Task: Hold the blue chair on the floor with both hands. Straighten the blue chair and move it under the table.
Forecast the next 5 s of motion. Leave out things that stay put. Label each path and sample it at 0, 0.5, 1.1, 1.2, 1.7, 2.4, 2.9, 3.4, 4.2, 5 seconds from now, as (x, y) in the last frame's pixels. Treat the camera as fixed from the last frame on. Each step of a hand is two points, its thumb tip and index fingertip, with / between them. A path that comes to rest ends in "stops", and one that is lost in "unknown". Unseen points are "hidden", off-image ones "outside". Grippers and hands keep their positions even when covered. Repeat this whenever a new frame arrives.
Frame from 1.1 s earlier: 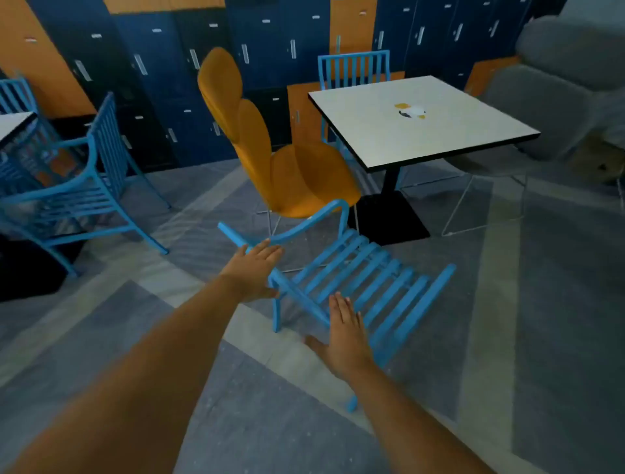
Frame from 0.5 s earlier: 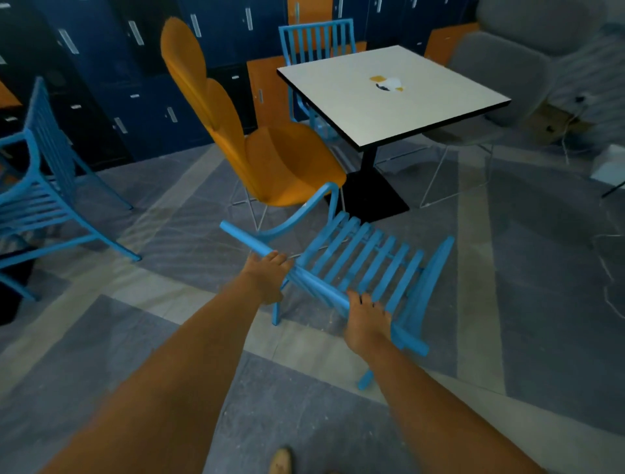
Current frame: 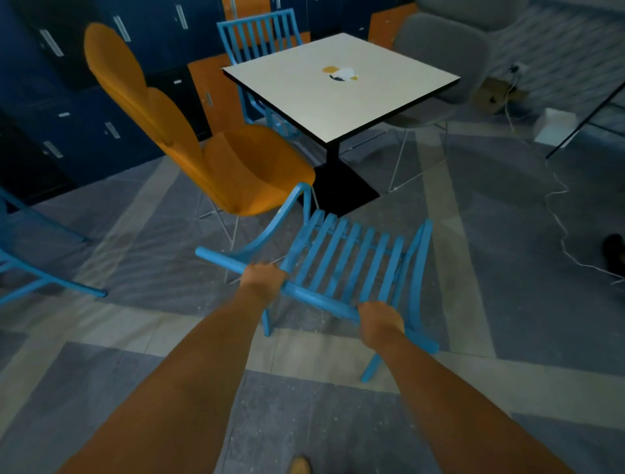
blue slatted metal armchair: (337, 274) (392, 266) (474, 238) (488, 233) (540, 212) (607, 220) outside outside (599, 225) (526, 184)
left hand: (270, 282)/(278, 279) (339, 290)/(341, 285) (441, 267)/(436, 265) (456, 261)/(450, 259) (528, 245)/(516, 242) (617, 258)/(601, 256) outside outside/(609, 308) (602, 285)/(585, 283) (524, 231)/(510, 230)
right hand: (369, 325)/(364, 314) (448, 301)/(440, 293) (538, 255)/(522, 251) (547, 246)/(532, 241) (602, 217)/(583, 218) outside outside outside outside (591, 182)/(586, 182)

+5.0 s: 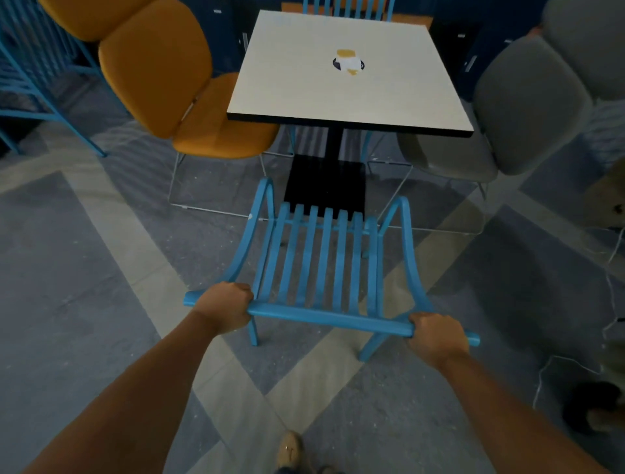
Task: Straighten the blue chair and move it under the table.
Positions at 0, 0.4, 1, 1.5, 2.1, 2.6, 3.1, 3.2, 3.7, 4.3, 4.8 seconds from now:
blue slatted metal armchair: (322, 272) (327, 236) (333, 213) (333, 214) (335, 197) (333, 196) (334, 196) (335, 196) (342, 200) (337, 202) (334, 201)
left hand: (243, 309)/(249, 302) (255, 267)/(260, 263) (268, 245)/(271, 243) (268, 244)/(272, 241) (275, 223)/(277, 223) (273, 222)/(275, 220) (289, 225)/(293, 223) (288, 225)/(293, 222) (295, 230)/(301, 226) (265, 226)/(269, 224) (264, 227)/(268, 225)
right hand: (409, 333)/(411, 330) (407, 287)/(407, 283) (409, 260)/(408, 256) (409, 260)/(408, 259) (408, 239)/(406, 237) (407, 237)/(403, 237) (390, 232)/(379, 231) (392, 232)/(380, 232) (403, 237)/(390, 237) (441, 242)/(419, 233) (440, 241)/(418, 233)

